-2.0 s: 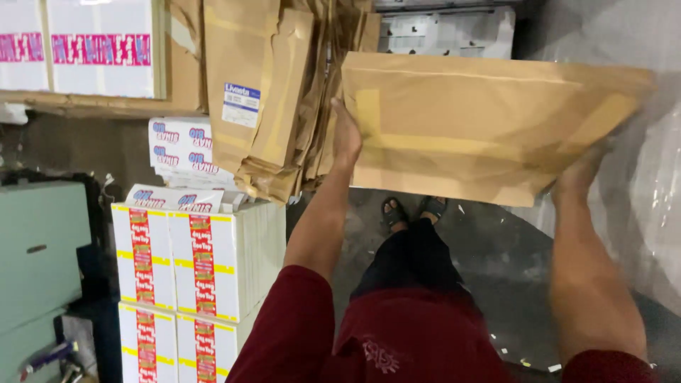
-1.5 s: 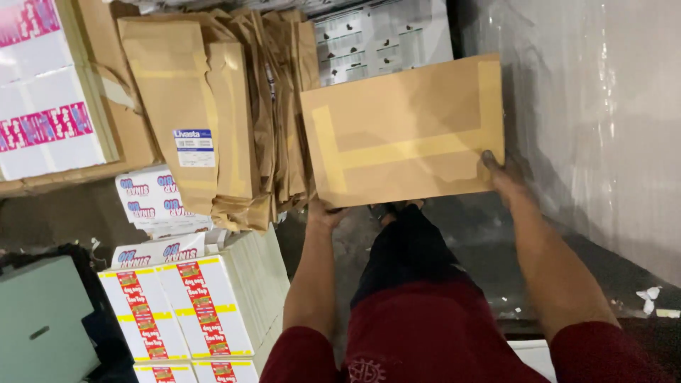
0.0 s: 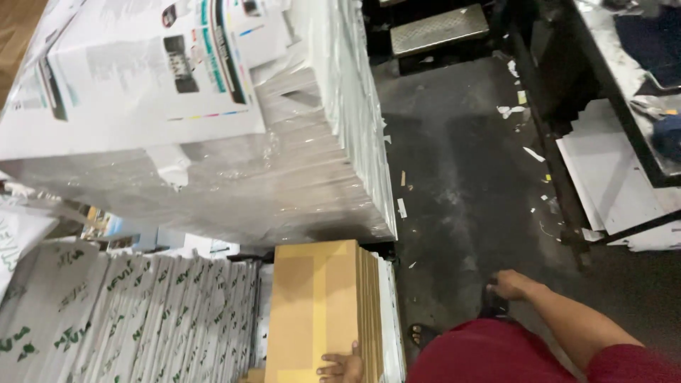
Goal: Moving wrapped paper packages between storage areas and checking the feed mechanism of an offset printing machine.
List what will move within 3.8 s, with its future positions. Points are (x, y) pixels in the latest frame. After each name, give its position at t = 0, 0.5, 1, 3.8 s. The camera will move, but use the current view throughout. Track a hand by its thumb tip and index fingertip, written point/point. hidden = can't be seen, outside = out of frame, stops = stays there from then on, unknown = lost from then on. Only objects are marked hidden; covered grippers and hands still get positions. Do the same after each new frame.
brown paper-wrapped package: (314, 314) (312, 292) (312, 292) hidden
right hand: (487, 287)/(491, 278) (516, 290)/(520, 279) (589, 280)/(593, 281) outside

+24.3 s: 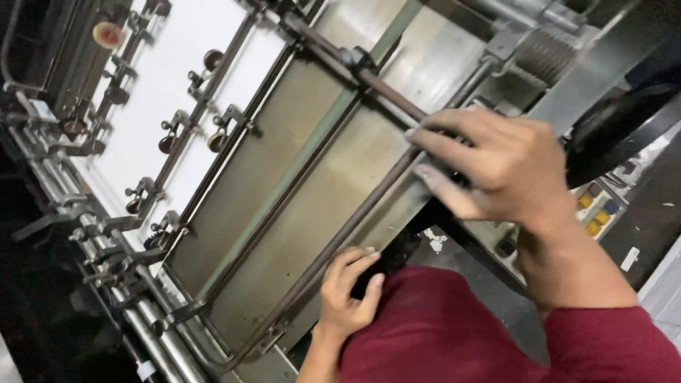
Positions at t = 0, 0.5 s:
left hand: (378, 275)/(373, 257) (389, 256)/(375, 231)
right hand: (421, 158)/(422, 138) (437, 175)/(418, 106)

